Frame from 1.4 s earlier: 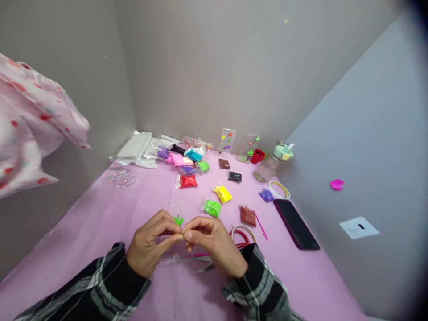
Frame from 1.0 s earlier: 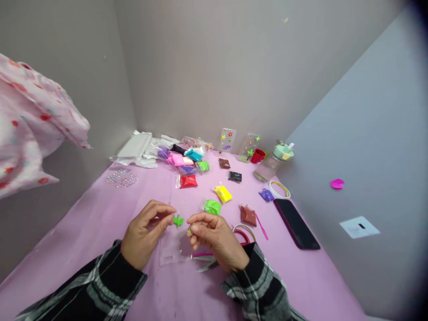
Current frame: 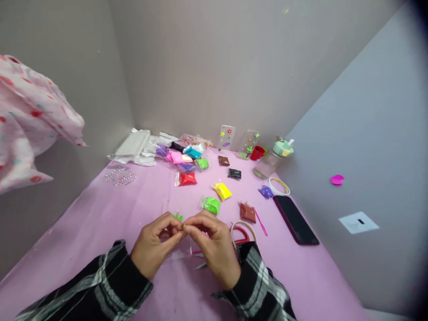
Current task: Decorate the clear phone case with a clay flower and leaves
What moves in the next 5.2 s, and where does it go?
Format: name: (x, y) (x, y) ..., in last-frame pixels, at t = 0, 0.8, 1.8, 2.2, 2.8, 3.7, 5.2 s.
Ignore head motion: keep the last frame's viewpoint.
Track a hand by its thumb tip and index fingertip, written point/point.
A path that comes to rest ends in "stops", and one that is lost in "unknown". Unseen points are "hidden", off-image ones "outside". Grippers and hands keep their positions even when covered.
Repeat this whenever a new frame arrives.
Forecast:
small green clay stem piece: (183, 226) (188, 221) hidden hidden (205, 221) (196, 225) (196, 223)
left hand: (188, 230)/(181, 234) (179, 227)/(176, 228) (159, 207)/(161, 213) (167, 218)/(166, 212) (178, 216)/(180, 207) (178, 221)/(183, 211) (178, 219)/(181, 208)
right hand: (185, 227)/(182, 228) (187, 223)/(187, 220) (199, 214)/(195, 218) (195, 231)/(188, 237) (203, 223)/(199, 220) (198, 226)/(195, 222) (200, 224)/(198, 219)

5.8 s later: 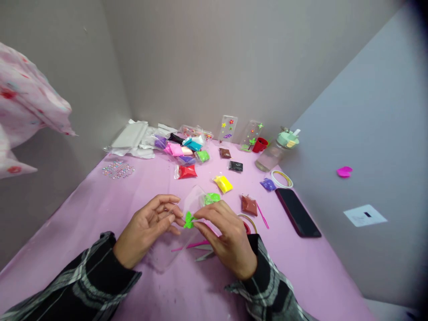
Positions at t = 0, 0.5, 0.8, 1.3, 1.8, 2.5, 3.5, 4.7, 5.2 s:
right hand: (197, 223)/(194, 219) (199, 220)/(193, 216) (198, 221)/(194, 218) (196, 222)/(194, 222) (199, 222)/(193, 219) (200, 222)/(196, 224) (197, 223)/(193, 223) (210, 212)/(207, 204) (201, 217)/(205, 189)

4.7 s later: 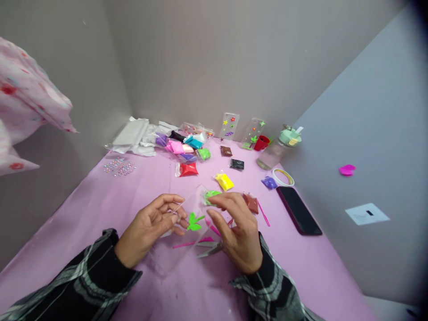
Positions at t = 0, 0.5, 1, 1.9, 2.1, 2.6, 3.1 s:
right hand: (212, 210)/(208, 201) (202, 214)/(207, 187) (206, 208)/(206, 189) (202, 213)/(207, 187) (204, 209)/(206, 187) (205, 206)/(205, 190) (200, 211)/(207, 186)

